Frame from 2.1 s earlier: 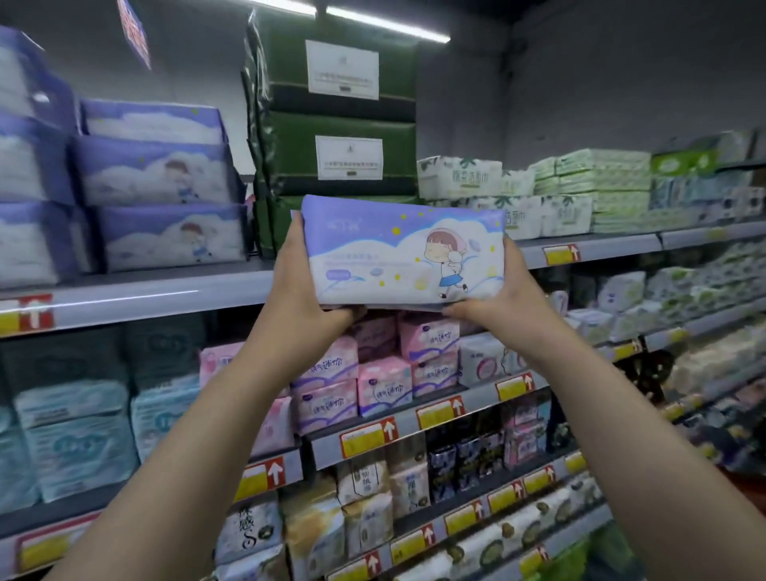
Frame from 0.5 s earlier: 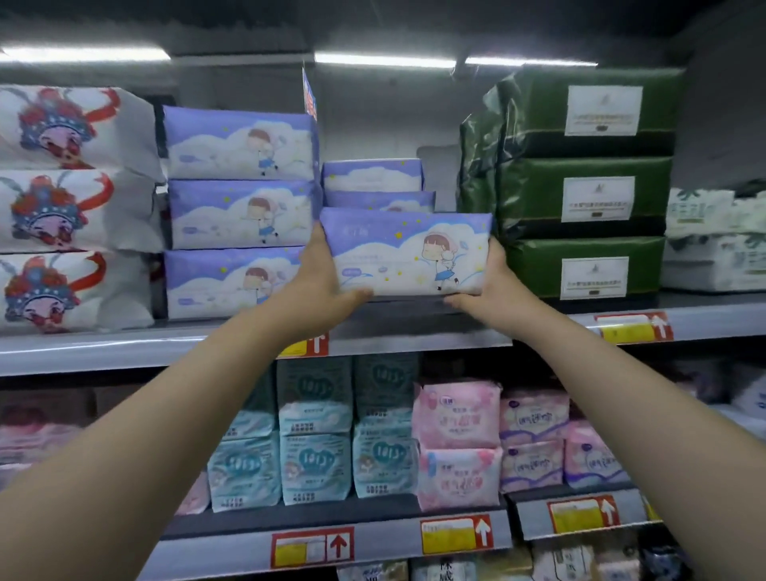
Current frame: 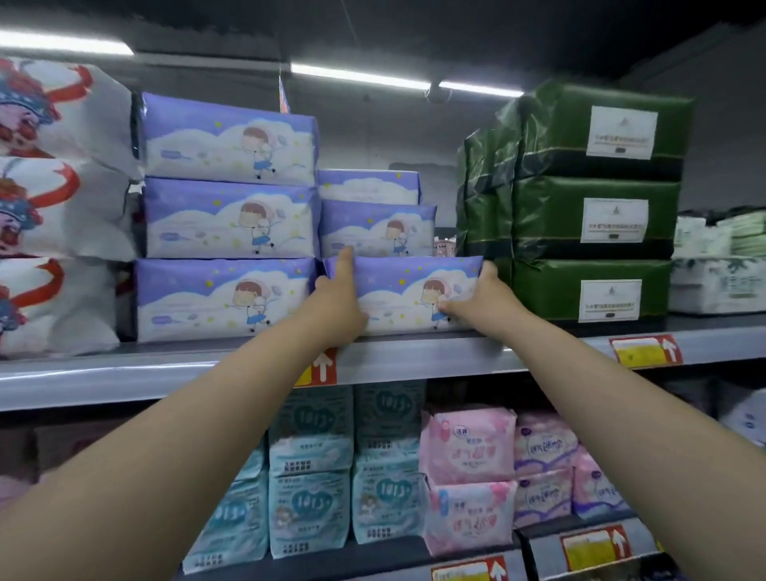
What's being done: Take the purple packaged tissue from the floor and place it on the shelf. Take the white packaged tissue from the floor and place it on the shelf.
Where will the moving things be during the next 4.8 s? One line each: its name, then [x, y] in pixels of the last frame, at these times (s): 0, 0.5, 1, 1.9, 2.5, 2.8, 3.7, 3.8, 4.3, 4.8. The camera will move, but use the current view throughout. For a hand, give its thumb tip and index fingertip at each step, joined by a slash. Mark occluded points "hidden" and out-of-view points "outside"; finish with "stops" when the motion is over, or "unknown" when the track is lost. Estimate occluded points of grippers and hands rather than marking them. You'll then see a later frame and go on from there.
left hand: [361, 308]/[341, 242] [350, 300]/[353, 246] [494, 352]/[480, 293] outside unknown
right hand: [438, 304]/[479, 269] [425, 303]/[466, 281] [526, 358]/[536, 301] unknown

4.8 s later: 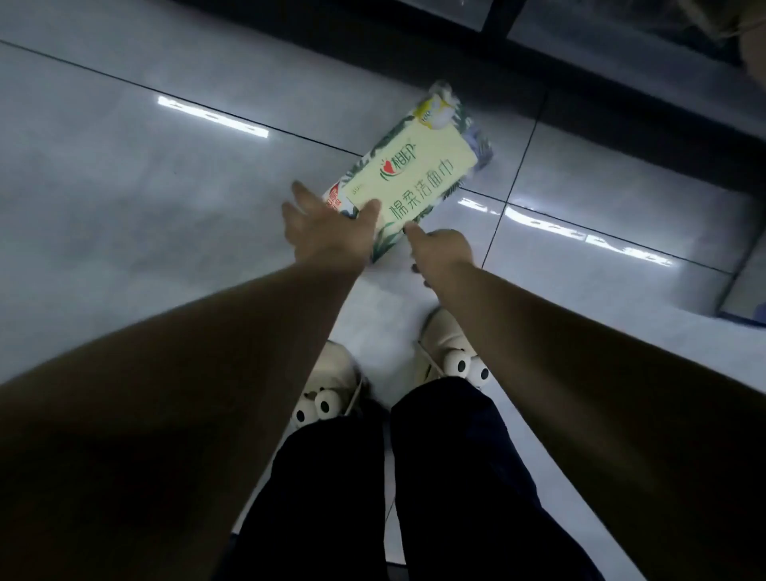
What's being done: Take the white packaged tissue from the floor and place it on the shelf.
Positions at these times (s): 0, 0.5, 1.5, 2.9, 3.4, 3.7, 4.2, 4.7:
white leaf-print tissue pack: [407, 171] [388, 155] hidden hidden hidden hidden hidden hidden
left hand: [373, 200]/[301, 184] [346, 178]/[317, 191] unknown
right hand: [407, 221]/[413, 242] [432, 134]/[465, 125] unknown

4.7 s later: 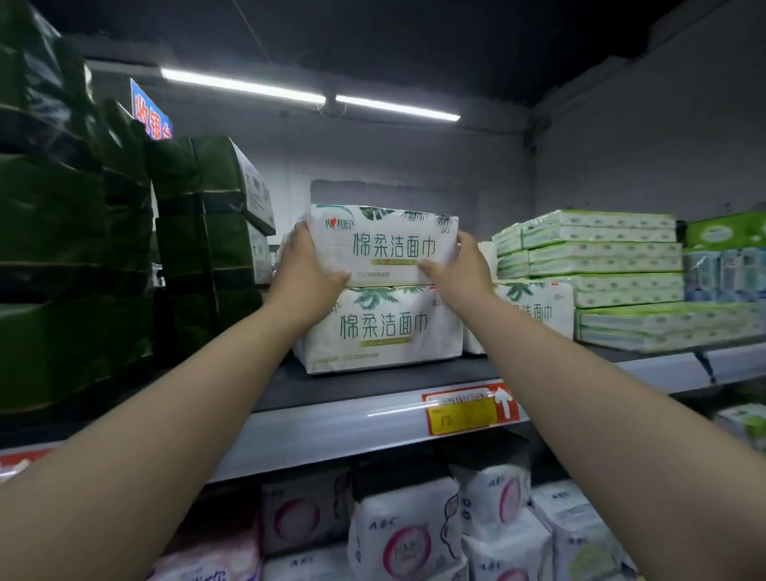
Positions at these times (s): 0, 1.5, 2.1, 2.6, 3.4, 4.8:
left hand: [344, 270]/[320, 230] outside unknown
right hand: [421, 257]/[444, 238] outside unknown

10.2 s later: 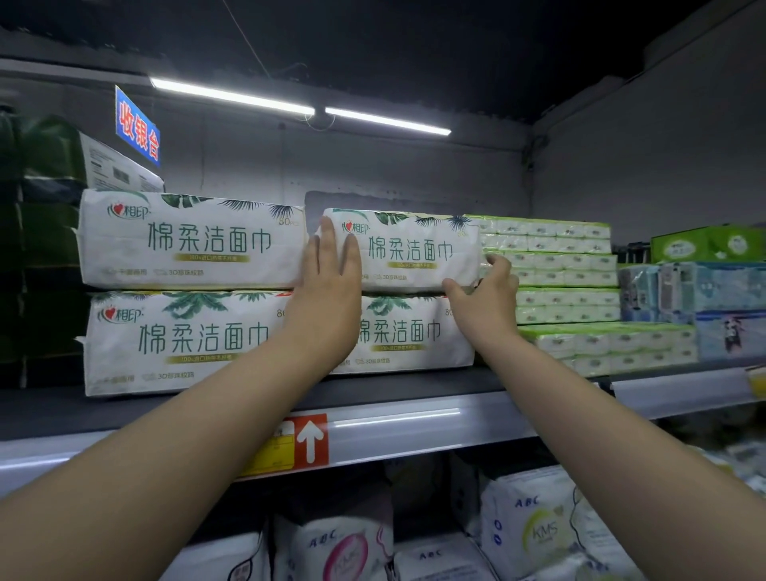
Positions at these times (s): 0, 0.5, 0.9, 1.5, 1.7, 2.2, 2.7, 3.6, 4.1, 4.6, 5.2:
left hand: [345, 303]/[345, 226] [420, 326]/[402, 255] outside/[552, 475] outside unknown
right hand: [446, 280]/[486, 258] [467, 310]/[490, 272] outside/[682, 482] unknown

